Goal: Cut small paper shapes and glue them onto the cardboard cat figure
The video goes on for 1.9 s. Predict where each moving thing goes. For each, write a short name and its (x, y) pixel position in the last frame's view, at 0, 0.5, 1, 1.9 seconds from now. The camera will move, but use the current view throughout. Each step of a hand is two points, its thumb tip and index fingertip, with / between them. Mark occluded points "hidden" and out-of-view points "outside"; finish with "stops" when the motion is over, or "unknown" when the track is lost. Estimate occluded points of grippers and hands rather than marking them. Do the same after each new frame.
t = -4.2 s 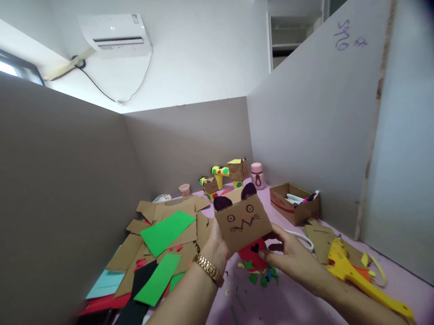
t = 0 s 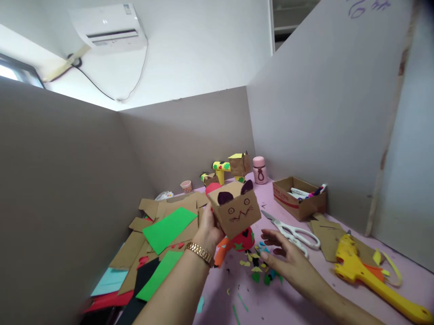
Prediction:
left hand: (221, 197)/(229, 197) (223, 196)/(230, 197) (226, 200)/(234, 203) (246, 238)/(236, 216)
right hand: (262, 249)/(260, 232) (272, 236)/(271, 225) (277, 230)/(276, 221) (275, 235)/(272, 235)

